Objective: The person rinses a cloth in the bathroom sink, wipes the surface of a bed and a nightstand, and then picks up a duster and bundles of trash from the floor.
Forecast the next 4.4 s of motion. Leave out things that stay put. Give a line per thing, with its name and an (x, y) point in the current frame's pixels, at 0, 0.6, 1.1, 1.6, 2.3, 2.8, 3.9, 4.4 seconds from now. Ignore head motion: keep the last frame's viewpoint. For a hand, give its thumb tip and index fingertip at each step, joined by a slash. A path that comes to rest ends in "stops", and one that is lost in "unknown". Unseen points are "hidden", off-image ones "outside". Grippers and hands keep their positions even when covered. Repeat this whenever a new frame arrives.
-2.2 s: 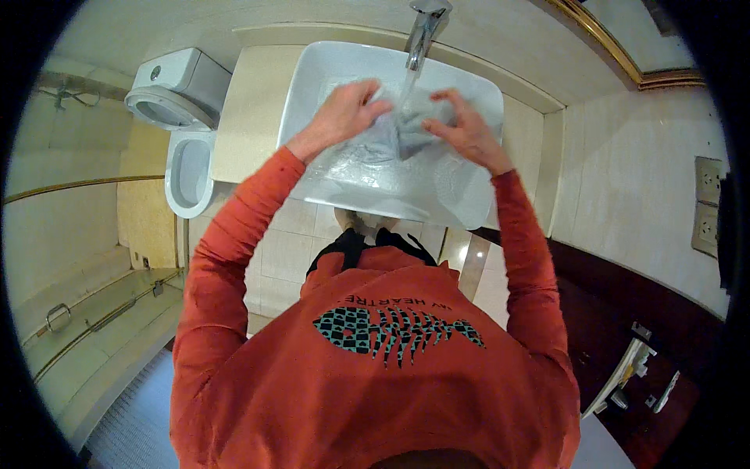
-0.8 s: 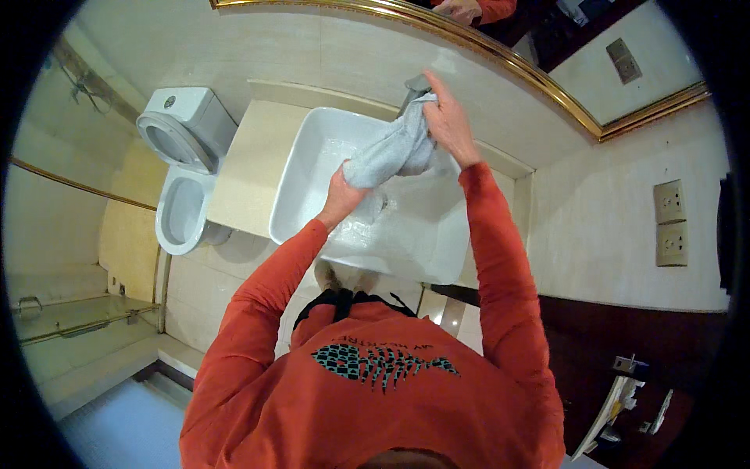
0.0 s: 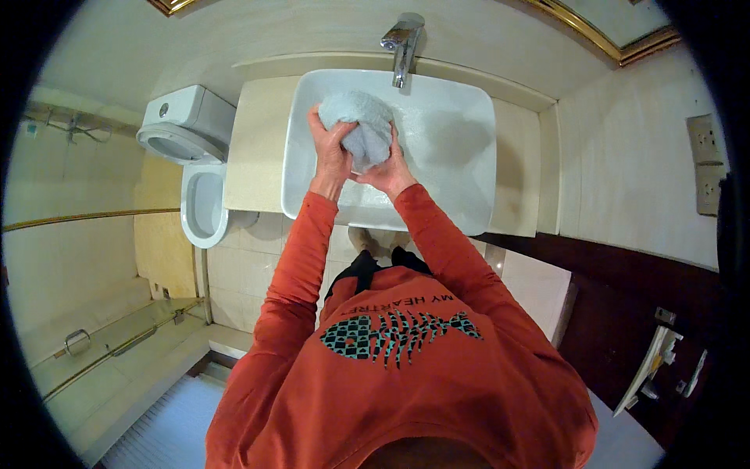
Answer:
light grey cloth: (361, 124) (385, 136) (368, 138) (366, 153) (300, 160) (237, 269) (313, 328) (321, 342)
left hand: (350, 120)/(333, 100) (352, 111)/(381, 121) (384, 111)/(393, 124) (389, 144)/(382, 131) (282, 134)/(276, 136) (206, 258)/(207, 261) (286, 317)/(287, 323) (293, 333)/(291, 338)
right hand: (395, 123)/(364, 130) (402, 132)/(401, 105) (357, 189)/(351, 187) (339, 187)/(340, 186) (421, 175)/(421, 168) (497, 217)/(495, 202) (465, 222)/(455, 207) (474, 249)/(463, 236)

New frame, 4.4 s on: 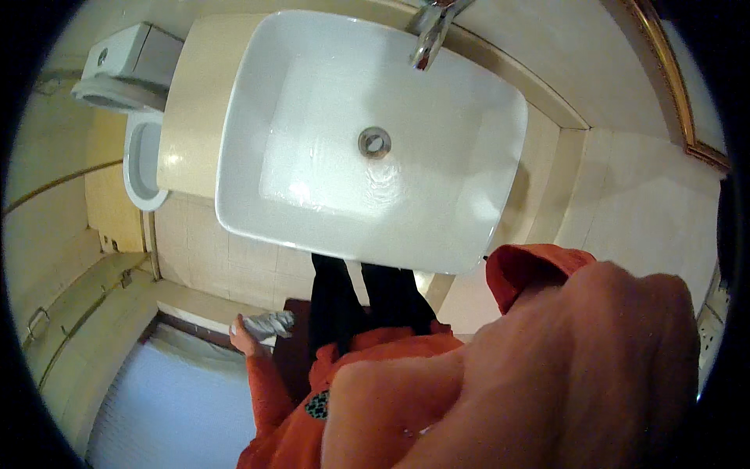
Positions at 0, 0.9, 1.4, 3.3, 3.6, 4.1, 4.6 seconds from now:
light grey cloth: (266, 325) (265, 315) (253, 313) (255, 316) (252, 292) (226, 280) (378, 350)
left hand: (237, 317)/(235, 318) (235, 306)/(232, 306) (224, 305)/(220, 309) (234, 310)/(232, 318) (226, 286)/(223, 293) (189, 288)/(201, 279) (348, 393)/(330, 346)
right hand: (451, 451)/(445, 453) (360, 240)/(346, 208) (444, 138)/(464, 118) (431, 146)/(428, 140) (451, 181)/(450, 175) (409, 192)/(410, 184) (433, 355)/(446, 291)

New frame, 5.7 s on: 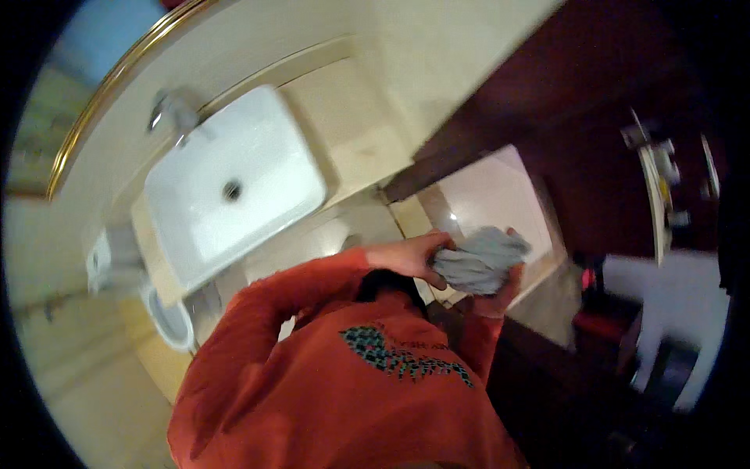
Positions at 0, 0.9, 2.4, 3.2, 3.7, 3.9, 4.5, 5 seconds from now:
light grey cloth: (480, 261) (583, 253) (635, 306) (622, 348) (618, 368) (608, 392) (584, 438) outside
left hand: (441, 285)/(452, 250) (578, 249)/(580, 239) (628, 292)/(621, 298) (616, 348)/(611, 354) (618, 373)/(610, 381) (611, 395)/(604, 404) (585, 437)/(574, 440) outside
right hand: (522, 266)/(507, 231) (585, 273)/(584, 268) (651, 298)/(652, 288) (620, 362)/(621, 357) (610, 384)/(604, 382) (593, 407)/(588, 406) (597, 427)/(593, 431) outside/(538, 468)

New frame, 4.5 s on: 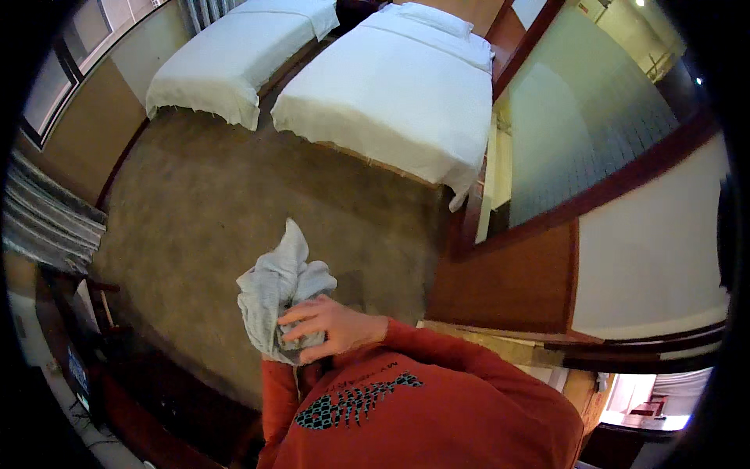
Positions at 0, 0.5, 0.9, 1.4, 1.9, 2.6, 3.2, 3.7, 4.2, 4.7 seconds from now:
light grey cloth: (281, 295) (283, 155) (331, 126) (351, 120) (394, 61) (418, 196) (455, 115) (386, 101) (299, 94) (280, 52)
left hand: (271, 298)/(271, 273) (286, 164)/(288, 139) (326, 145)/(339, 125) (302, 100)/(305, 102) (303, 96)/(304, 99) (355, 103)/(355, 108) (370, 101)/(368, 107) (322, 85)/(323, 90) (199, 85)/(200, 87) (219, 71)/(219, 74)
right hand: (309, 349)/(292, 330) (314, 163)/(290, 170) (352, 131)/(338, 133) (353, 125)/(354, 125) (392, 66)/(394, 62) (422, 192)/(416, 194) (453, 123)/(454, 118) (381, 164)/(386, 164) (304, 97)/(306, 92) (282, 51)/(284, 53)

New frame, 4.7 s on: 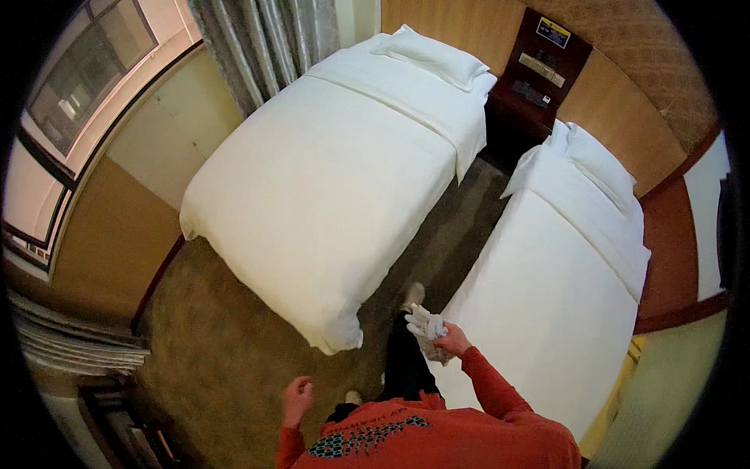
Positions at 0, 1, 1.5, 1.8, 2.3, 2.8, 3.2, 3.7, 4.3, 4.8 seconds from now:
light grey cloth: (428, 331) (410, 89) (450, 162) (506, 177) (401, 80) (469, 174) (509, 200) (507, 202) (489, 152) (461, 202)
left hand: (310, 384)/(308, 378) (423, 236)/(420, 237) (446, 168)/(441, 170) (405, 124)/(401, 127) (384, 120)/(386, 123) (386, 121)/(387, 124) (423, 136)/(421, 144) (426, 137)/(424, 141) (446, 156)/(438, 141) (451, 165)/(453, 154)
right hand: (432, 342)/(434, 328) (418, 98)/(414, 93) (464, 170)/(457, 167) (508, 176)/(500, 175) (416, 84)/(409, 78) (480, 174)/(475, 175) (516, 201)/(512, 200) (517, 206)/(513, 203) (492, 158)/(494, 155) (460, 199)/(460, 200)

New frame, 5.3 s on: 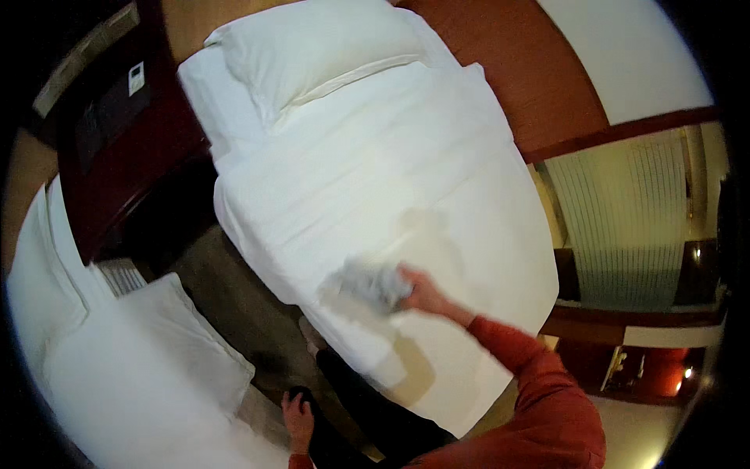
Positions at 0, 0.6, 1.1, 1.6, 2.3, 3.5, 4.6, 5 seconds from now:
light grey cloth: (373, 286) (296, 283) (323, 224) (431, 124) (405, 138) (403, 187) (356, 190) (389, 124)
left hand: (305, 403)/(299, 395) (244, 298)/(232, 277) (266, 209)/(271, 187) (257, 214)/(262, 191) (358, 141)/(358, 123) (354, 140)/(359, 123) (325, 147)/(330, 130) (252, 204)/(247, 183)
right hand: (392, 300)/(387, 280) (320, 301)/(305, 295) (328, 273)/(321, 268) (433, 139)/(432, 137) (419, 168)/(409, 159) (420, 197)/(413, 191) (387, 208)/(385, 205) (416, 132)/(409, 122)

